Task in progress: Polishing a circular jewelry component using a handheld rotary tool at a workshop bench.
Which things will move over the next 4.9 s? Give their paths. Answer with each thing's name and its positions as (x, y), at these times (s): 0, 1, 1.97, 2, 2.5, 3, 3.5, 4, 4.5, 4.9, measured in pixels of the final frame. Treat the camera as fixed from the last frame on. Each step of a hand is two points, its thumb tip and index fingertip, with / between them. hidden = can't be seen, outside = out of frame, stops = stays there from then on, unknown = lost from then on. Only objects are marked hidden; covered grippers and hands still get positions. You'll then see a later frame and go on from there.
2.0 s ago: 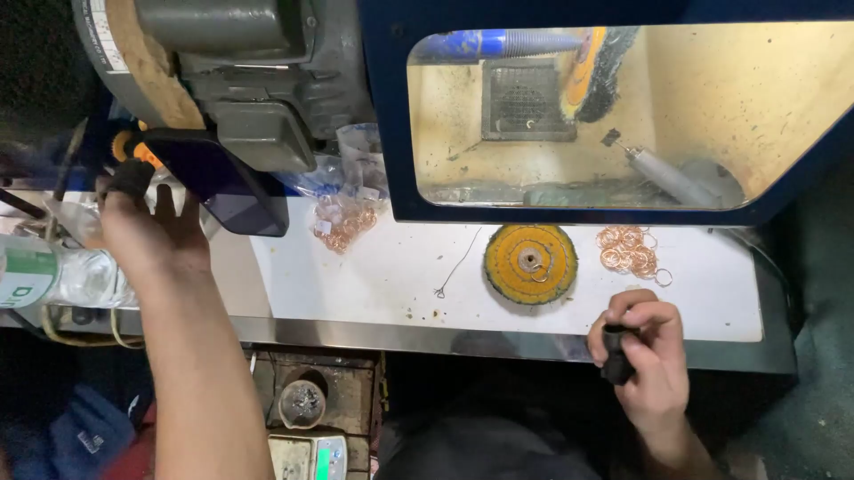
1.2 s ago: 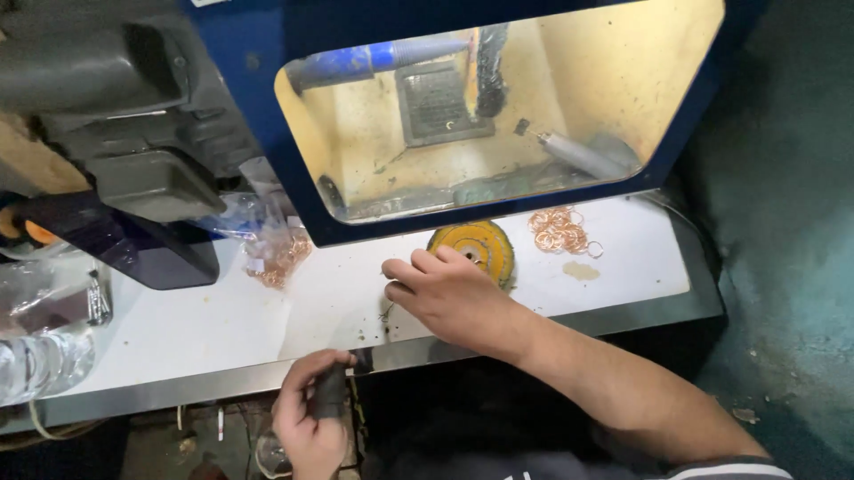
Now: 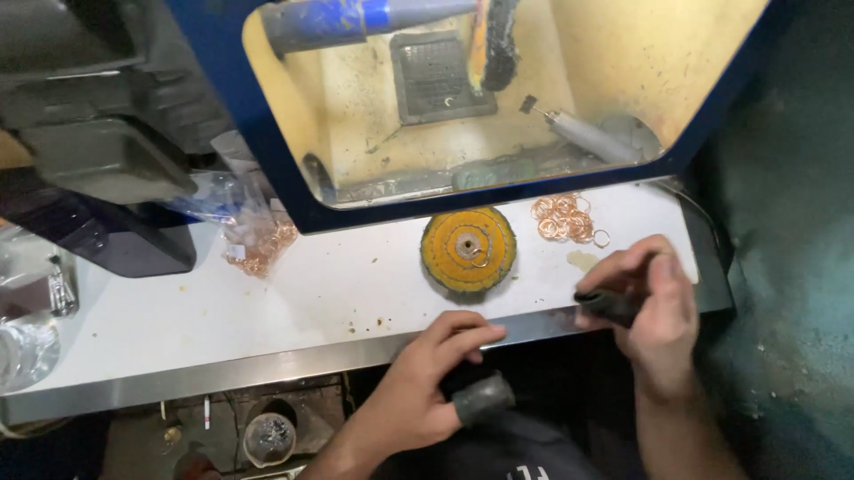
small copper-colored ring: (478, 259) (478, 259) (478, 259) (478, 259) (493, 271) (496, 279) (505, 285) stops
left hand: (499, 391)/(506, 336) (552, 455)/(575, 405) (469, 313)/(457, 256) (470, 312)/(459, 258) (475, 353)/(473, 301) (478, 331)/(465, 273) (485, 296)/(481, 283) (488, 292)/(475, 277) (478, 296)/(479, 279) (486, 292)/(486, 273)
right hand: (662, 255)/(627, 267) (567, 458)/(542, 365) (493, 260)/(491, 237) (485, 260)/(480, 235) (493, 269)/(496, 265) (492, 282)/(498, 271) (507, 287)/(523, 255) (510, 286)/(504, 274) (540, 297)/(508, 286) (544, 294)/(508, 286)

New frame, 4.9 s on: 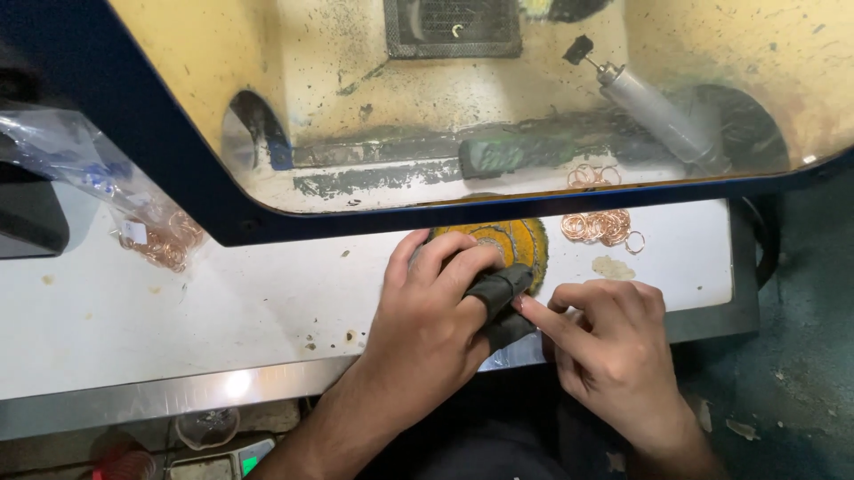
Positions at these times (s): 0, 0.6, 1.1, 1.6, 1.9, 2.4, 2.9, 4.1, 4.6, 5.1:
gray handheld rotary tool: (651, 112) (651, 112) (675, 148) (619, 267) (589, 218) (619, 249) (599, 307) (595, 250) (618, 292) (614, 277)
small copper-colored ring: (518, 301) (515, 306) (514, 310) (519, 313) (521, 238) (527, 292) (515, 308) (512, 302) (505, 304) (494, 298)
left hand: (496, 316)/(500, 292) (529, 324)/(484, 307) (526, 327)/(487, 307) (535, 341)/(502, 298) (484, 257)/(523, 202) (503, 315)/(487, 301) (474, 338)/(470, 328) (516, 310)/(500, 291) (525, 315)/(478, 306) (510, 304)/(475, 302)
right hand: (563, 315)/(522, 305) (600, 174)/(614, 144) (657, 167)/(694, 126) (601, 283)/(632, 243) (572, 231)/(606, 199) (584, 256)/(634, 222) (563, 314)/(592, 282) (518, 295)/(597, 218) (594, 297)/(622, 273) (576, 279)/(614, 254)

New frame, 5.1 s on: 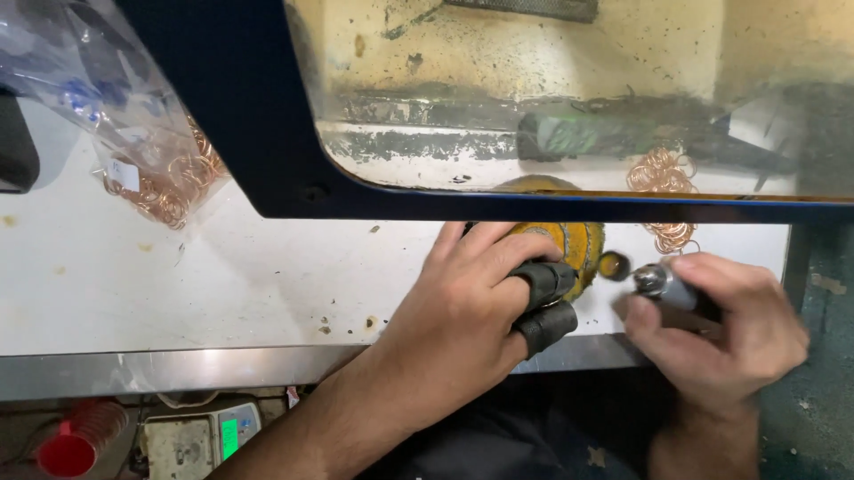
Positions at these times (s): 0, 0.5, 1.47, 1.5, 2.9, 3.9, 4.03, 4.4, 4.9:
gray handheld rotary tool: (675, 289) (652, 261) (674, 278) (674, 279) (648, 273) (648, 304) (644, 319) (626, 314) (627, 314)
left hand: (568, 310)/(527, 302) (546, 313)/(542, 290) (535, 314)/(541, 298) (532, 313)/(536, 303) (521, 308)/(540, 292) (564, 315)/(536, 306) (551, 312)/(542, 300) (517, 321)/(530, 308) (523, 318)/(530, 309)
right hand: (633, 286)/(680, 264) (565, 288)/(656, 224) (562, 309)/(677, 234) (562, 309)/(677, 234) (559, 303)/(669, 235) (624, 306)/(655, 284) (610, 318)/(640, 296) (589, 312)/(613, 285) (587, 313)/(615, 286)

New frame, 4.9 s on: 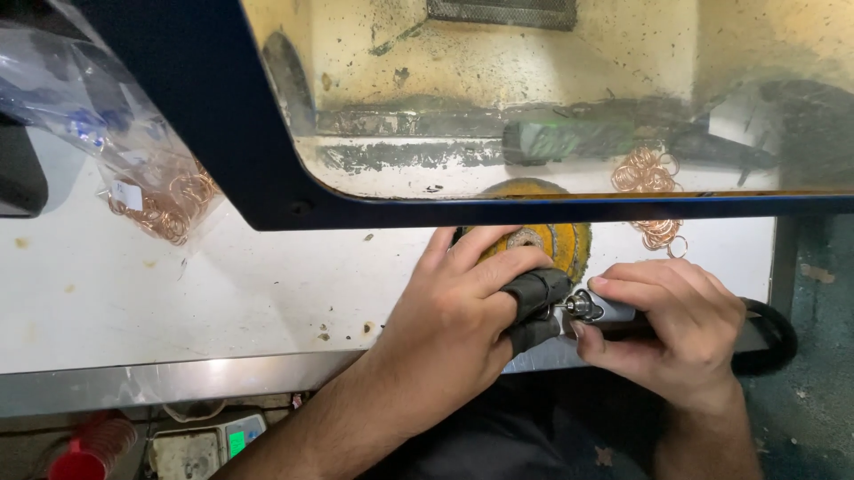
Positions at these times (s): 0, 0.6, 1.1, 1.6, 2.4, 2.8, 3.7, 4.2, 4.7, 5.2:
left hand: (512, 320)/(517, 311) (514, 321)/(530, 300) (519, 321)/(527, 303) (503, 325)/(520, 313) (501, 323)/(518, 314) (522, 324)/(530, 309) (544, 321)/(548, 294) (530, 320)/(540, 301) (531, 318)/(549, 296) (503, 326)/(525, 312)

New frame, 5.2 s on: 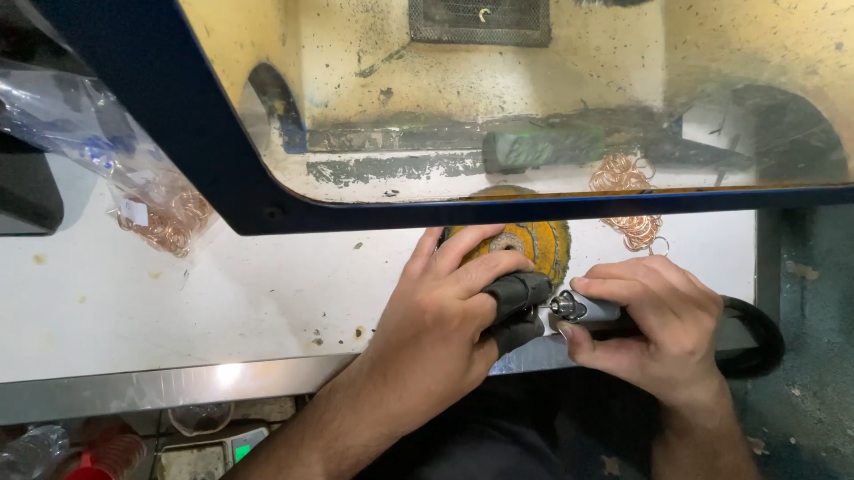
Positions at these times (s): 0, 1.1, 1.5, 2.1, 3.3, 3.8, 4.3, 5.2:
gray handheld rotary tool: (598, 311) (601, 312) (597, 313) (594, 311) (595, 312) (597, 314) (599, 314) (682, 294)
left hand: (487, 327)/(506, 312) (488, 328)/(498, 319) (484, 334)/(497, 321) (502, 332)/(506, 319) (522, 325)/(527, 297) (497, 326)/(525, 300) (501, 328)/(527, 299) (532, 328)/(520, 300)
right hand: (558, 314)/(582, 286) (564, 314)/(589, 286) (560, 314)/(583, 287) (563, 313)/(582, 286) (560, 318)/(579, 286) (561, 319)/(581, 289) (562, 316)/(580, 288) (650, 291)/(692, 271)

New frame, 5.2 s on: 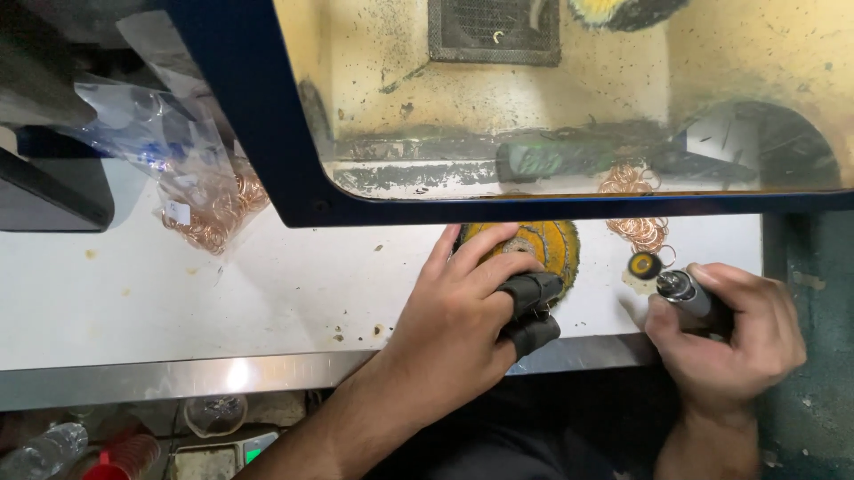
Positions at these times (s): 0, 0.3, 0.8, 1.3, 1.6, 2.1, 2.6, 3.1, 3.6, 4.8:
gray handheld rotary tool: (690, 297) (685, 295) (682, 295) (682, 295) (684, 298) (681, 292) (754, 290) (729, 279) (585, 298) (616, 305)
small copper-colored ring: (543, 312) (547, 310) (556, 323) (554, 319) (536, 303) (422, 230) (438, 217) stops
small copper-colored ring: (664, 255) (664, 255) (664, 255) (664, 255) (664, 255) (664, 255) (664, 255) (672, 273) (538, 297) (553, 307)
left hand: (545, 325)/(533, 299) (556, 332)/(543, 296) (543, 335)/(563, 303) (556, 328)/(549, 305) (554, 324)/(530, 286) (439, 244)/(400, 213) (452, 321)/(426, 261) (457, 323)/(438, 274) (495, 365)/(503, 299) (498, 335)/(518, 317)
right hand: (658, 295)/(699, 276) (653, 292)/(694, 275) (652, 290)/(690, 275) (653, 290)/(689, 275) (654, 290)/(690, 275) (655, 281)/(689, 271) (697, 273)/(747, 260) (672, 273)/(708, 251) (539, 306)/(565, 277) (560, 307)/(596, 284)

